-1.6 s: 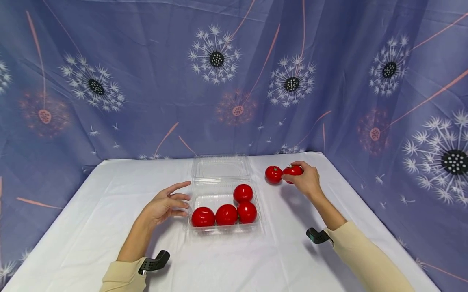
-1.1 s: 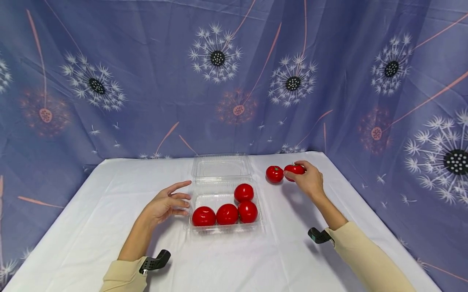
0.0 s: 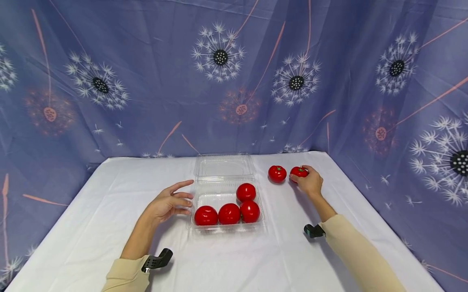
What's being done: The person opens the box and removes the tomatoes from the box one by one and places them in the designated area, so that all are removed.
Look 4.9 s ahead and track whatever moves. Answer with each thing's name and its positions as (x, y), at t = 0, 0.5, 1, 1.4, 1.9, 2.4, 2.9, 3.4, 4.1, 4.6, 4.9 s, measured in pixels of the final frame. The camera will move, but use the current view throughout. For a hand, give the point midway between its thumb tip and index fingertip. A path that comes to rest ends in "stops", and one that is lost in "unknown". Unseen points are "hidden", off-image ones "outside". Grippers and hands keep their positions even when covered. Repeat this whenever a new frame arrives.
right hand: (300, 171) (299, 170) (300, 170) (300, 170) (300, 169) (284, 158) (246, 180) (241, 189) (240, 193) stops

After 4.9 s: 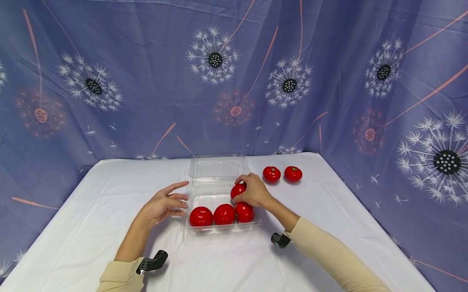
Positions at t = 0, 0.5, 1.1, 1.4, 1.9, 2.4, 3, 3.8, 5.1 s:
red tomato: (240, 191) (238, 183) (252, 175) (255, 177) (260, 178) (269, 180) (275, 181) (278, 189) (277, 189)
right hand: (234, 194) (235, 182) (247, 173) (250, 176) (259, 180) (269, 180) (271, 180) (275, 186) (276, 188)

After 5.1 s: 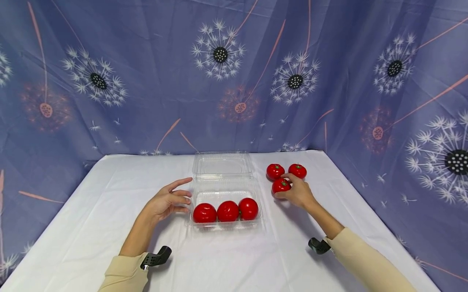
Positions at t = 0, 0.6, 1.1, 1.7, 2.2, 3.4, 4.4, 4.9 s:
red tomato: (205, 213) (205, 213) (205, 213) (205, 213) (204, 214) (207, 201) (226, 190) (232, 190)
right hand: (280, 186) (266, 176) (229, 187) (197, 205) (195, 212) (200, 200) (219, 190) (223, 193)

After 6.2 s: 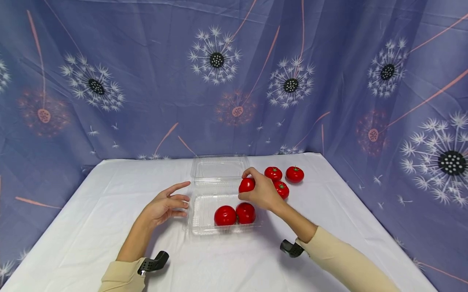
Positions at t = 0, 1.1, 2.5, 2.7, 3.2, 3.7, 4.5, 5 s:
red tomato: (248, 187) (270, 186) (304, 190) stops
right hand: (241, 188) (266, 184) (305, 188) (304, 188) (305, 188) (304, 189) (300, 178) (262, 181)

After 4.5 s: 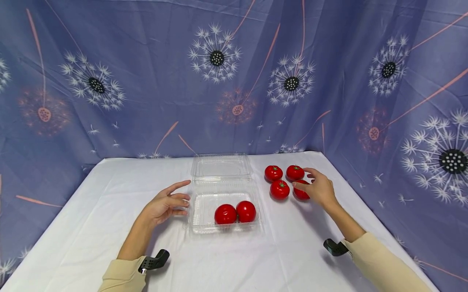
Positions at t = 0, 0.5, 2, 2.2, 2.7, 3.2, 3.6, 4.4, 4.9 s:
red tomato: (225, 215) (225, 215) (225, 215) (223, 216) (223, 215) (221, 202) (225, 195) (236, 188) (246, 187)
right hand: (300, 177) (262, 179) (223, 216) (223, 218) (223, 219) (219, 207) (223, 199) (229, 192) (241, 189)

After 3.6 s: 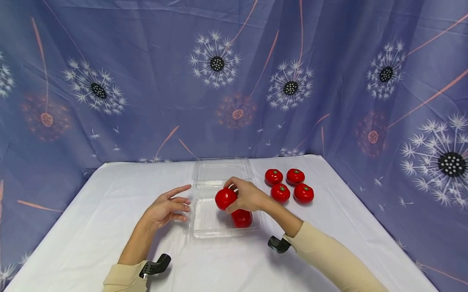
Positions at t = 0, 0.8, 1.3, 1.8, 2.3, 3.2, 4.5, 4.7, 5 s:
red tomato: (226, 199) (236, 191) (247, 190) (257, 194) (262, 193) (277, 199) (288, 213) stops
right hand: (224, 202) (230, 195) (242, 192) (252, 194) (257, 196) (275, 200) (286, 216) stops

